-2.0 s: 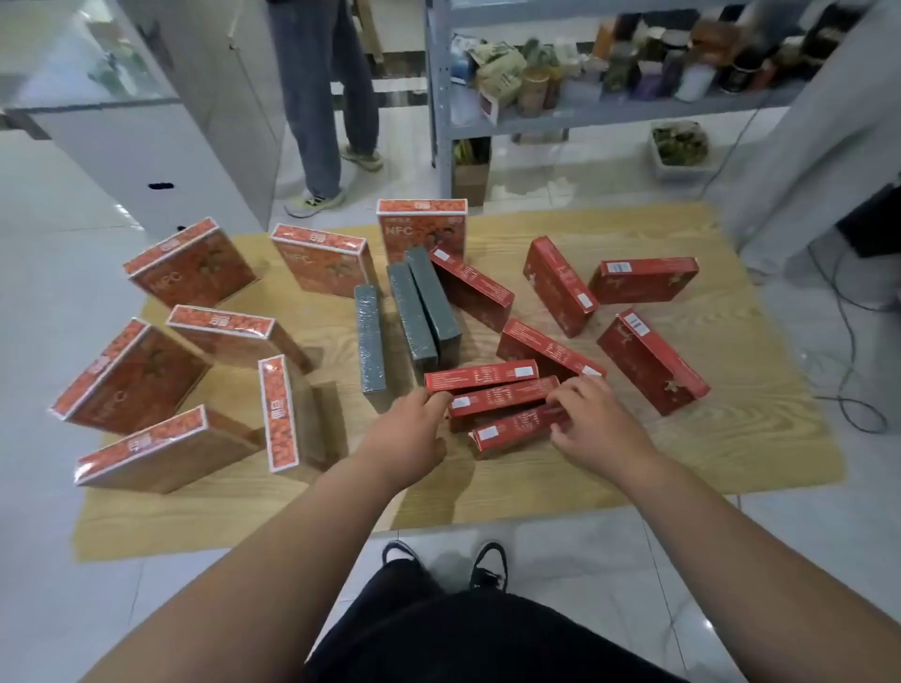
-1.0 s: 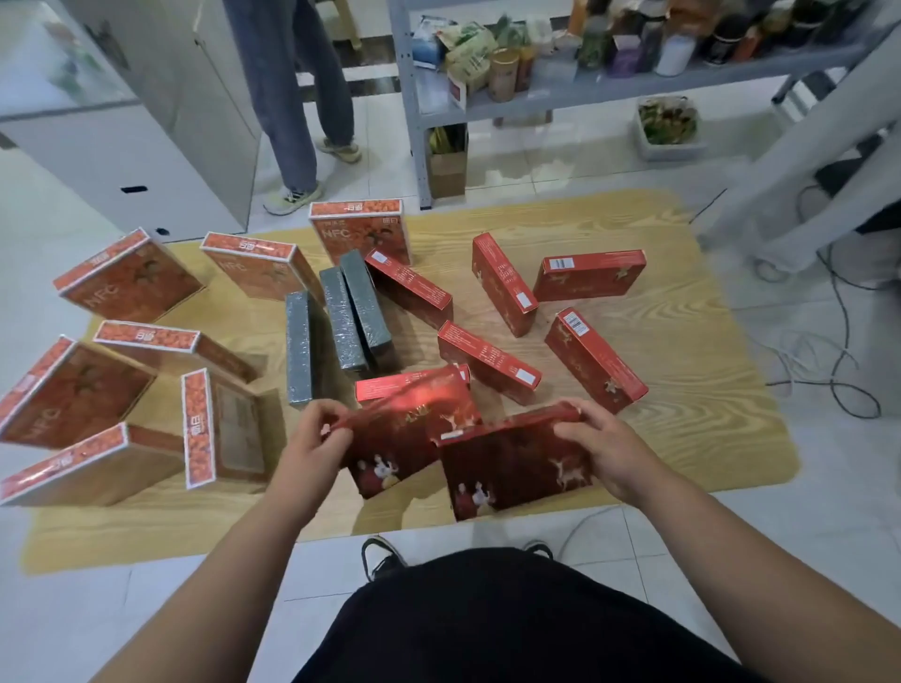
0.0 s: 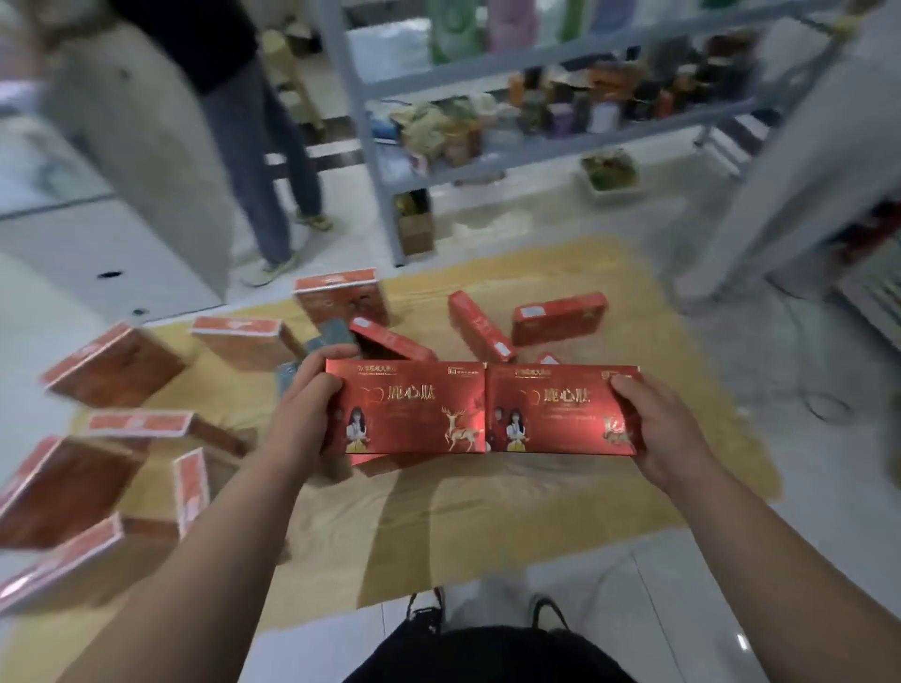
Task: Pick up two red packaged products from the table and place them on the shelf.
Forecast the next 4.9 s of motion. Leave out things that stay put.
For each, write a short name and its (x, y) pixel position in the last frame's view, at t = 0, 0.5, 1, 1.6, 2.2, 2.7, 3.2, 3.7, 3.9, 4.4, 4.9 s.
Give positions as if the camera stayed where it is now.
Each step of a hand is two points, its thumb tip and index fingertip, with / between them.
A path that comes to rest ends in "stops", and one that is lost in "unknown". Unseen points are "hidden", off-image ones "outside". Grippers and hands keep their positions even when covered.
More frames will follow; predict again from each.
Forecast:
red box with gold deer: (407, 407) outside hidden hidden hidden hidden hidden hidden hidden hidden hidden
red box with gold deer: (563, 410) (153, 614) hidden hidden hidden hidden hidden hidden hidden hidden hidden
left hand: (341, 385)/(360, 356) outside unknown
right hand: (610, 383)/(604, 380) (156, 524)/(139, 532) unknown

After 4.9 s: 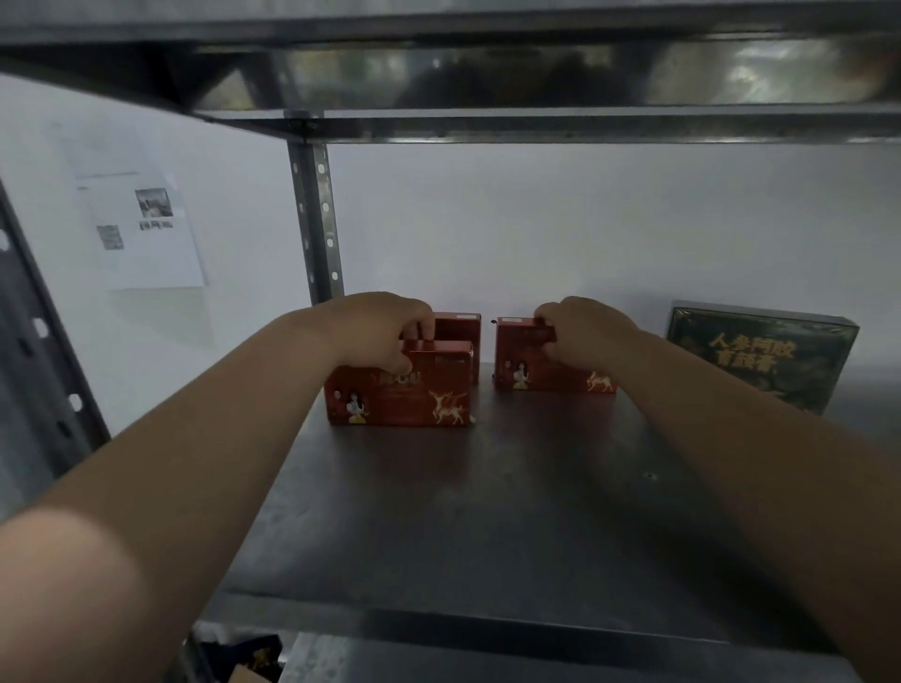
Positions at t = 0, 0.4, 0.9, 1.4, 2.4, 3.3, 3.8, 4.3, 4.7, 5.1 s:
red box with gold deer: (401, 386) (412, 385) (408, 360) stops
left hand: (410, 369)/(432, 337) (424, 374)/(444, 324) (735, 454)/(738, 399) unknown
right hand: (549, 347)/(544, 332) (540, 353)/(524, 314) (775, 473)/(780, 437) unknown

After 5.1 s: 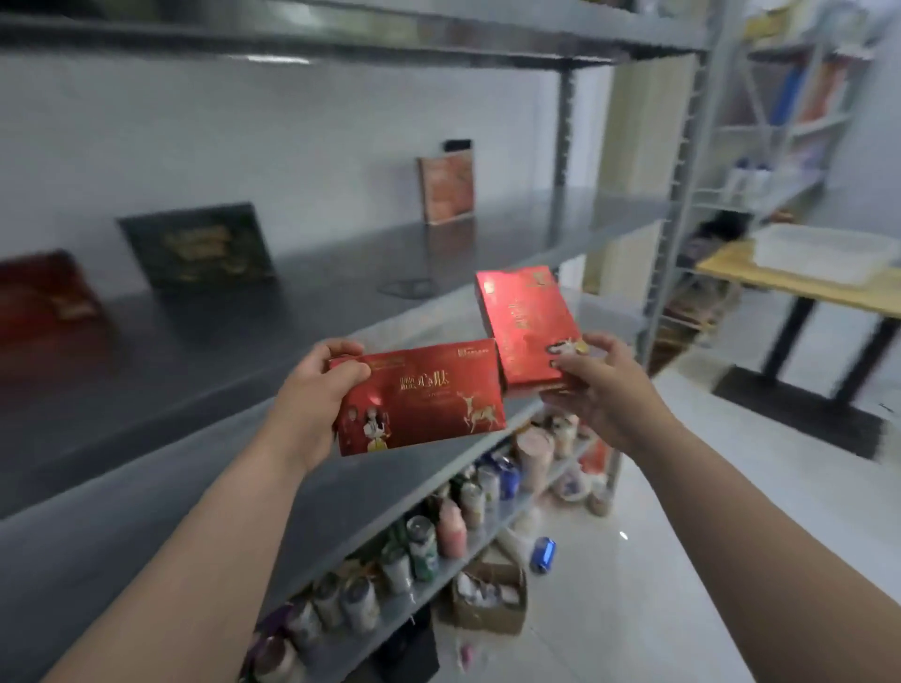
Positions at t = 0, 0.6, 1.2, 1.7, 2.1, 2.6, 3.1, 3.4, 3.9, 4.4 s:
red box with gold deer: (418, 396) (103, 404) outside outside outside outside stops
red box with gold deer: (531, 328) (256, 287) (31, 307) outside (11, 325) stops
left hand: (363, 371)/(362, 353) outside outside outside outside outside (307, 425)/(310, 387) (547, 537)/(547, 509) outside outside
right hand: (555, 366)/(573, 343) (271, 275)/(267, 286) (37, 275)/(90, 233) (45, 311)/(4, 229) (58, 322)/(44, 269) (60, 329)/(45, 272) (346, 417)/(348, 400) (590, 554)/(585, 540) outside outside

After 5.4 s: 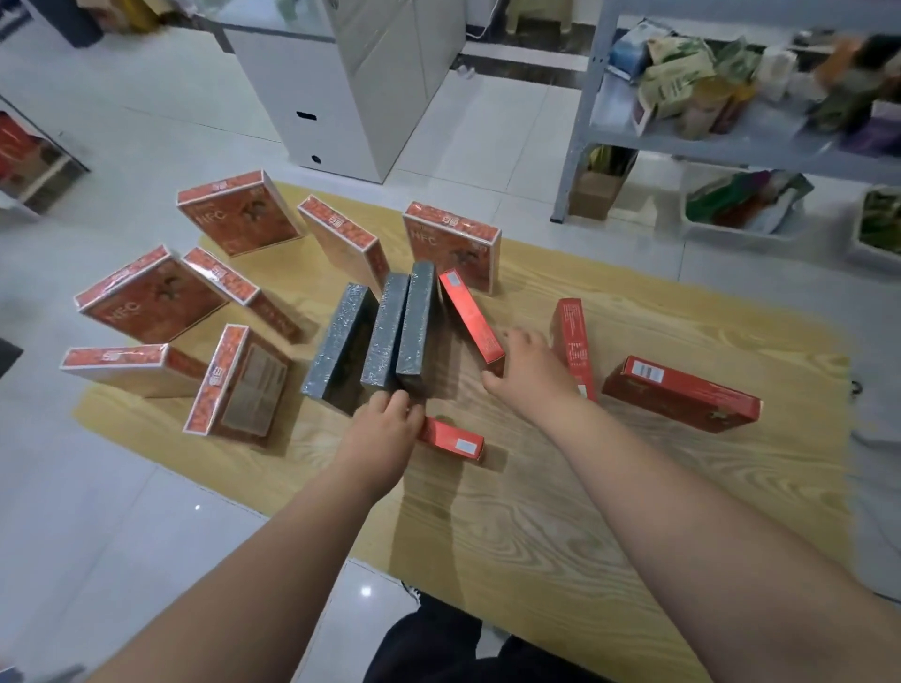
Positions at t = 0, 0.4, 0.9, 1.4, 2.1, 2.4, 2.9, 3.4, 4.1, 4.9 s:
red box with gold deer: (434, 435) (445, 465) (422, 475) (322, 580) hidden hidden hidden hidden hidden hidden
red box with gold deer: (470, 321) (472, 326) (501, 374) (412, 454) hidden hidden hidden hidden hidden hidden
left hand: (385, 455)/(403, 427) (404, 476)/(423, 440) (373, 491)/(385, 459) (237, 652)/(236, 596) unknown
right hand: (483, 374)/(506, 333) (476, 368)/(499, 353) (526, 397)/(534, 383) (456, 437)/(445, 411) unknown

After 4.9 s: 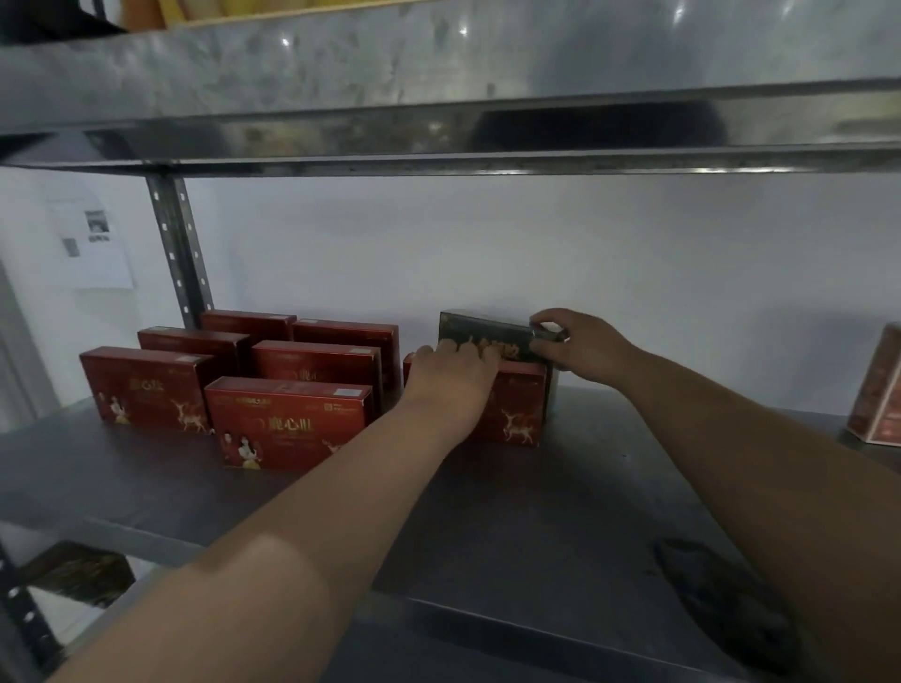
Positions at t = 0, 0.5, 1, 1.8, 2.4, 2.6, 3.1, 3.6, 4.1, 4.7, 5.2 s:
red box with gold deer: (479, 399) (470, 374) stops
dark green box with gold lettering: (500, 342) (611, 373) (650, 374) (661, 377) stops
left hand: (464, 389)/(481, 343) (455, 373)/(473, 334) (477, 373)/(478, 333) (558, 410)/(543, 379) outside outside unknown
right hand: (529, 345)/(528, 321) (656, 358)/(639, 330) (666, 376)/(655, 329) (620, 410)/(611, 373) outside unknown

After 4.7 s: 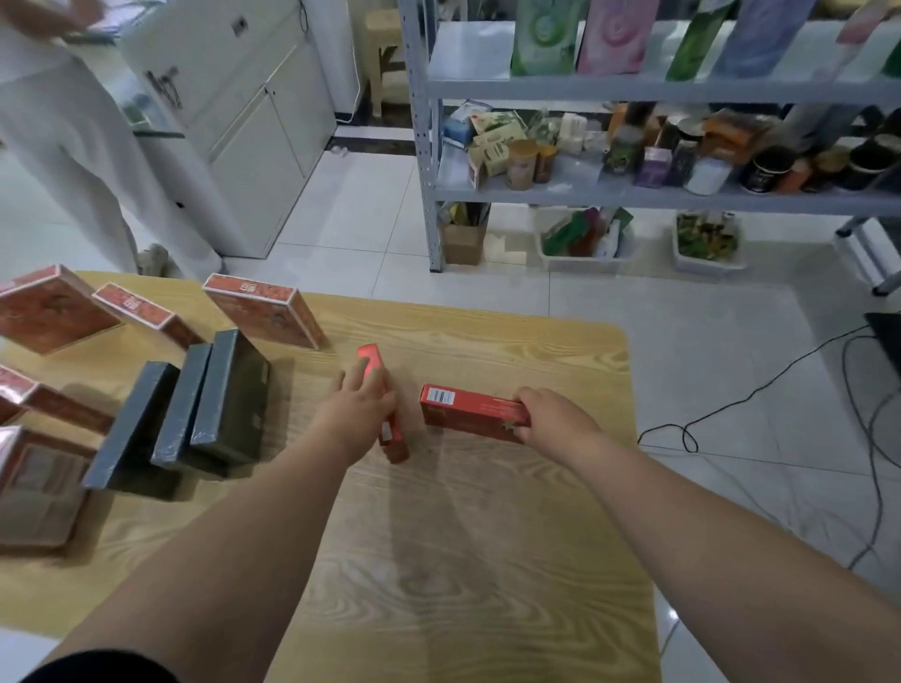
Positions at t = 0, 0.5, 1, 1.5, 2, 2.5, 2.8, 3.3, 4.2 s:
red box with gold deer: (383, 403) (389, 480) (228, 563) outside hidden hidden hidden hidden hidden
red box with gold deer: (476, 414) (460, 434) (346, 430) outside hidden hidden hidden hidden hidden
left hand: (368, 417)/(393, 389) (359, 512)/(357, 471) (156, 631)/(183, 551) unknown
right hand: (515, 433)/(516, 408) (475, 440)/(482, 416) (351, 455)/(358, 422) outside unknown

